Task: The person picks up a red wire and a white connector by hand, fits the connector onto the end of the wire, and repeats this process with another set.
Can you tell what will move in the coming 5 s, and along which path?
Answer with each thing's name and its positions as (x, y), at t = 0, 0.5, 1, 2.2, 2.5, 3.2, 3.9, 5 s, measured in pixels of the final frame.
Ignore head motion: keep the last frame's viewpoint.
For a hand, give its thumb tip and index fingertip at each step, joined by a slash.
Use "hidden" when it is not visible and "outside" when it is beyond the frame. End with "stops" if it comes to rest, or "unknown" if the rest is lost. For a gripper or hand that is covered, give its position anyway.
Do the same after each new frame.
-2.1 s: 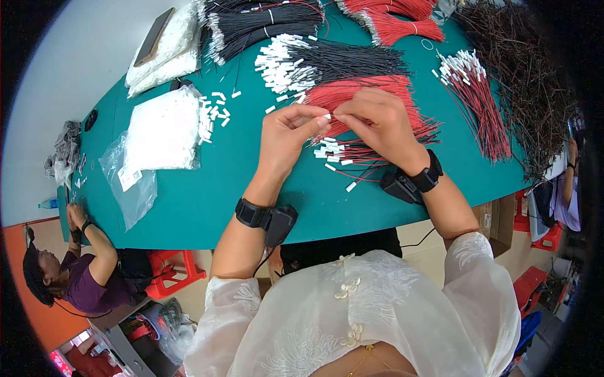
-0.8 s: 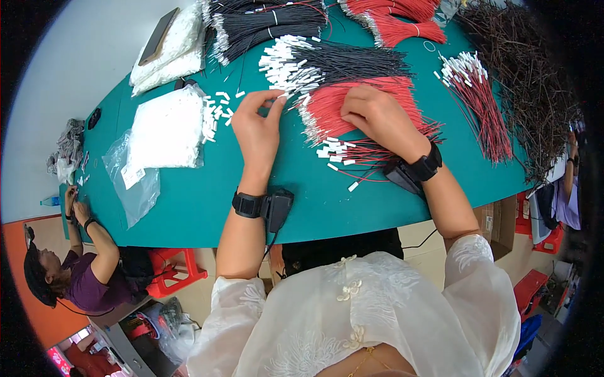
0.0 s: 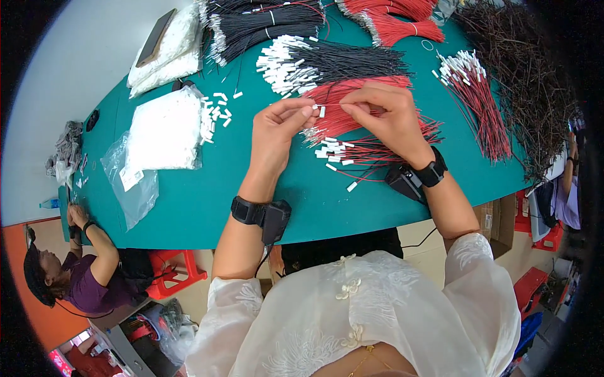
white connector on black wire: (313, 107) (314, 108) (314, 109) (322, 115) (323, 118) (324, 117) (381, 95) hidden
red wire: (336, 105) (336, 106) (337, 106) (335, 113) (332, 116) (333, 116) (356, 88) hidden
left hand: (309, 108)/(311, 100) (313, 112)/(312, 101) (315, 112)/(314, 103) (321, 119)/(321, 110) (324, 120)/(324, 111) (323, 119)/(324, 111) (323, 116)/(315, 108) (306, 107)/(307, 99)
right hand: (346, 107)/(343, 99) (347, 108)/(347, 100) (351, 108)/(350, 101) (342, 114)/(341, 110) (339, 116)/(338, 111) (341, 118)/(339, 112) (366, 101)/(360, 88) (348, 113)/(346, 110)

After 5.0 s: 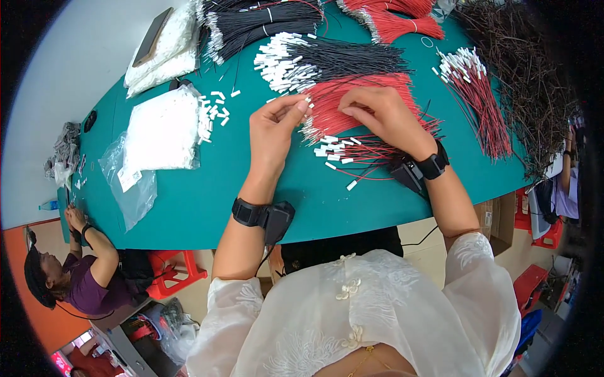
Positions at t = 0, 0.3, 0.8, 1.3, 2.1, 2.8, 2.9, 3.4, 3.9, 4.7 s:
white connector on black wire: (308, 100) (310, 109) (318, 111) (325, 115) (320, 107) (320, 110) (321, 110) (326, 114) (328, 114) hidden
left hand: (306, 105)/(307, 97) (313, 112)/(312, 101) (320, 116)/(319, 105) (322, 116)/(324, 110) (316, 109)/(318, 102) (317, 110)/(319, 104) (318, 110)/(320, 104) (323, 115)/(324, 109) (324, 115)/(327, 108) (305, 109)/(304, 103)

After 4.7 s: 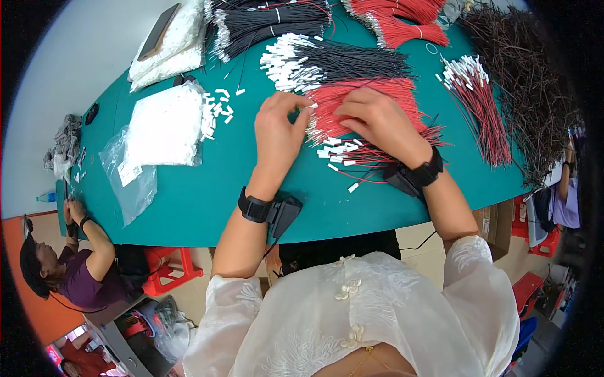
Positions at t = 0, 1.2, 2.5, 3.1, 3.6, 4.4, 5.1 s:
white connector on black wire: (312, 106) (320, 110) (324, 111) (327, 114) (331, 115) (327, 112) hidden
left hand: (308, 110)/(307, 105) (314, 104)/(322, 109) (317, 107)/(324, 111) (321, 109)/(325, 112) (328, 117)/(329, 115) (314, 106)/(316, 103) (303, 107)/(297, 102)
right hand: (347, 124)/(346, 114) (350, 112)/(351, 104) (352, 111)/(352, 105) (348, 114)/(348, 107) (346, 115)/(347, 109) (349, 110)/(348, 103) (348, 125)/(348, 116)

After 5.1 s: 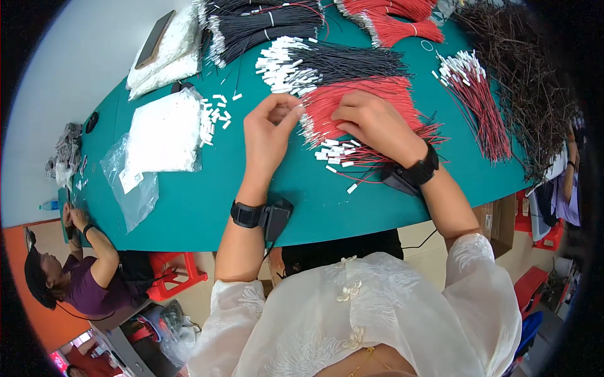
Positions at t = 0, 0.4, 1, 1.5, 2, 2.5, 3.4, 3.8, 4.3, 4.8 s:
white connector on black wire: (300, 106) (306, 107) (318, 114) (319, 115) (326, 120) (331, 126) hidden hidden hidden hidden
white connector on black wire: hidden hidden hidden hidden hidden hidden (292, 93) (308, 103) (307, 104) (315, 108)
left hand: (300, 110)/(294, 105) (307, 111)/(304, 104) (319, 118)/(316, 109) (322, 120)/(319, 110) (326, 123)/(324, 115) (330, 130)/(327, 120) (284, 98)/(283, 85) (301, 105)/(307, 100) (299, 105)/(306, 100) (309, 108)/(315, 104)

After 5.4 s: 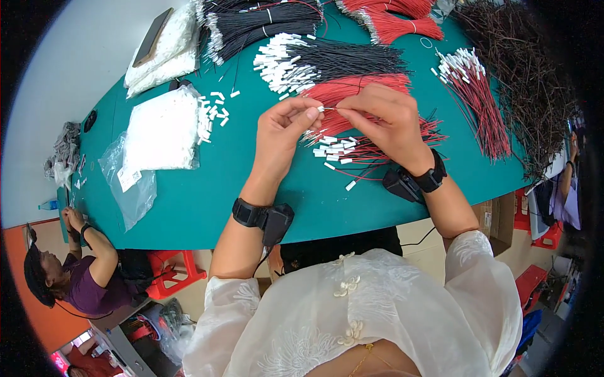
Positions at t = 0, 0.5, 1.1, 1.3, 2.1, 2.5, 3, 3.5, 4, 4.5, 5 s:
white connector on black wire: (320, 108) (321, 111) (324, 112) (326, 115) (318, 108) (334, 150) hidden hidden hidden hidden hidden
red wire: (335, 108) (335, 110) (336, 112) (336, 114) (336, 107) (352, 150) hidden hidden hidden hidden hidden
white connector on black wire: hidden hidden hidden hidden hidden hidden (297, 93) (308, 101) (310, 101) (314, 104) (320, 108)
left hand: (314, 109)/(319, 103) (317, 111)/(321, 106) (319, 114)/(322, 108) (321, 117)/(324, 109) (311, 108)/(314, 98) (284, 98)/(280, 85) (292, 98)/(290, 92) (301, 104)/(304, 97) (306, 105)/(309, 100) (310, 108)/(310, 102) (315, 112)/(315, 105)
right hand: (345, 112)/(343, 103) (348, 115)/(346, 106) (348, 117)/(345, 108) (346, 117)/(345, 110) (346, 109)/(344, 103) (352, 144)/(350, 135) (341, 122)/(340, 114) (342, 119)/(343, 112) (339, 117)/(338, 109) (343, 112)/(342, 104) (347, 110)/(348, 103)

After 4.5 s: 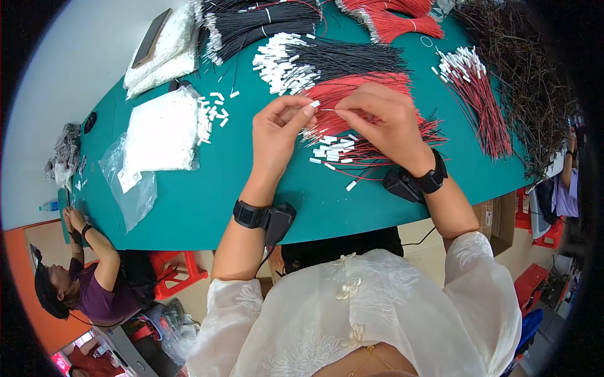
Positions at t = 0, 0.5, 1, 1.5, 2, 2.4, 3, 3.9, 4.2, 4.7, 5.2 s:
white connector on black wire: (314, 104) (320, 108) (326, 113) (332, 119) (329, 113) hidden hidden hidden hidden hidden hidden
white connector on black wire: hidden hidden hidden hidden hidden hidden (297, 97) (314, 106) (318, 109) (322, 111) (324, 112)
left hand: (310, 108)/(311, 102) (316, 112)/(316, 105) (322, 116)/(320, 108) (327, 120)/(327, 117) (318, 111)/(319, 105) (277, 96)/(274, 87) (293, 102)/(290, 95) (308, 106)/(313, 106) (311, 108)/(313, 108) (315, 109)/(320, 110) (318, 111)/(323, 111)
right hand: (343, 112)/(342, 104) (347, 110)/(348, 102) (347, 115)/(346, 106) (346, 122)/(346, 115) (352, 120)/(353, 113) (346, 122)/(345, 113) (339, 116)/(336, 108) (349, 114)/(347, 105) (350, 107)/(351, 100) (348, 110)/(349, 104) (345, 111)/(346, 105)

